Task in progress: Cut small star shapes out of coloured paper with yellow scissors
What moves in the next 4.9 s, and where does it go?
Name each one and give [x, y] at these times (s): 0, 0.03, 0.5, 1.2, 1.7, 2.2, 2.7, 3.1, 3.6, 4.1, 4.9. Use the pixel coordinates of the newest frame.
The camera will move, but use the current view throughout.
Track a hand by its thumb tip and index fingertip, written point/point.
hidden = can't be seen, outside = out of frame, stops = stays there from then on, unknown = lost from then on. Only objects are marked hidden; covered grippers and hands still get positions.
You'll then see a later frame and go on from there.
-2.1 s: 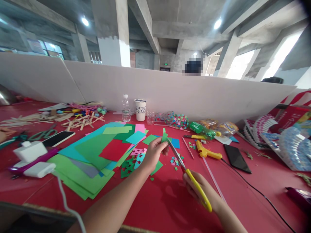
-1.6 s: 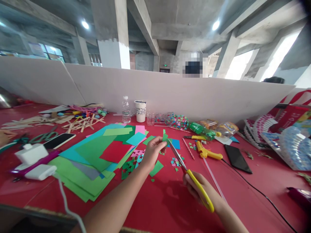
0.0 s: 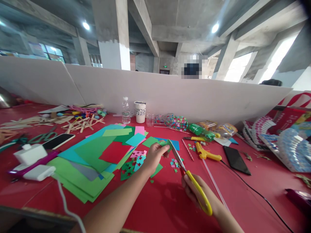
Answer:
left hand: [169, 146]/[169, 152] [169, 146]/[169, 152] [169, 146]/[169, 152] [168, 144]/[166, 145] [166, 143]/[164, 147] [168, 146]/[168, 147] [169, 146]/[170, 147] [167, 144]/[166, 148] stops

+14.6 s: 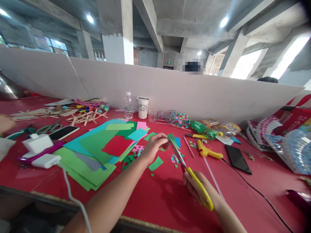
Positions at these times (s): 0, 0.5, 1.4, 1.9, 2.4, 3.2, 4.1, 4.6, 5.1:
yellow-handled scissors: [189, 170] [189, 170] [189, 170] [189, 170] [189, 169] [183, 164] [176, 162] [185, 167] [186, 168]
small green paper strip: [173, 138] [172, 139] [173, 136] [173, 137] [173, 137] [170, 134] [166, 132] [171, 135] [169, 137]
right hand: [184, 171]/[185, 185] [184, 170]/[184, 184] [185, 170]/[183, 184] [185, 171]/[184, 184] [185, 172]/[184, 184] [179, 165]/[180, 180] [172, 165]/[178, 176] [178, 170]/[185, 182] [180, 172]/[186, 183]

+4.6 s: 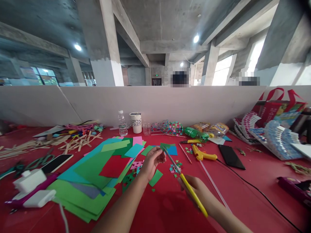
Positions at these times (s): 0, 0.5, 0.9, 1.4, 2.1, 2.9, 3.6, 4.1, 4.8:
right hand: [176, 179]/[185, 191] [178, 182]/[186, 191] [182, 178]/[188, 193] [179, 180]/[187, 193] [180, 180]/[187, 194] [182, 183]/[187, 196] [180, 179]/[188, 195] stops

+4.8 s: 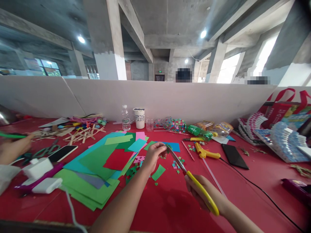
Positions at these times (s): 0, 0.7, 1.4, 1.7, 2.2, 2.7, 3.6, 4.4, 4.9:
yellow-handled scissors: [188, 173] [188, 171] [187, 173] [186, 173] [185, 173] [186, 173] [188, 170] [198, 159] hidden
small green paper strip: [168, 147] [168, 145] [170, 146] [171, 147] [170, 147] [169, 147] [167, 145] [189, 170] [188, 170]
left hand: [166, 147]/[167, 149] [166, 147]/[166, 148] [168, 148]/[167, 150] [168, 148]/[167, 150] [167, 147]/[166, 147] [167, 148]/[166, 149] [165, 146]/[163, 148] [177, 158]/[177, 161] [180, 166]/[181, 169]
right hand: [184, 174]/[190, 190] [184, 172]/[187, 189] [182, 174]/[186, 191] [181, 174]/[188, 190] [180, 175]/[188, 190] [181, 173]/[184, 190] [183, 171]/[187, 184] [186, 162]/[183, 168] unknown

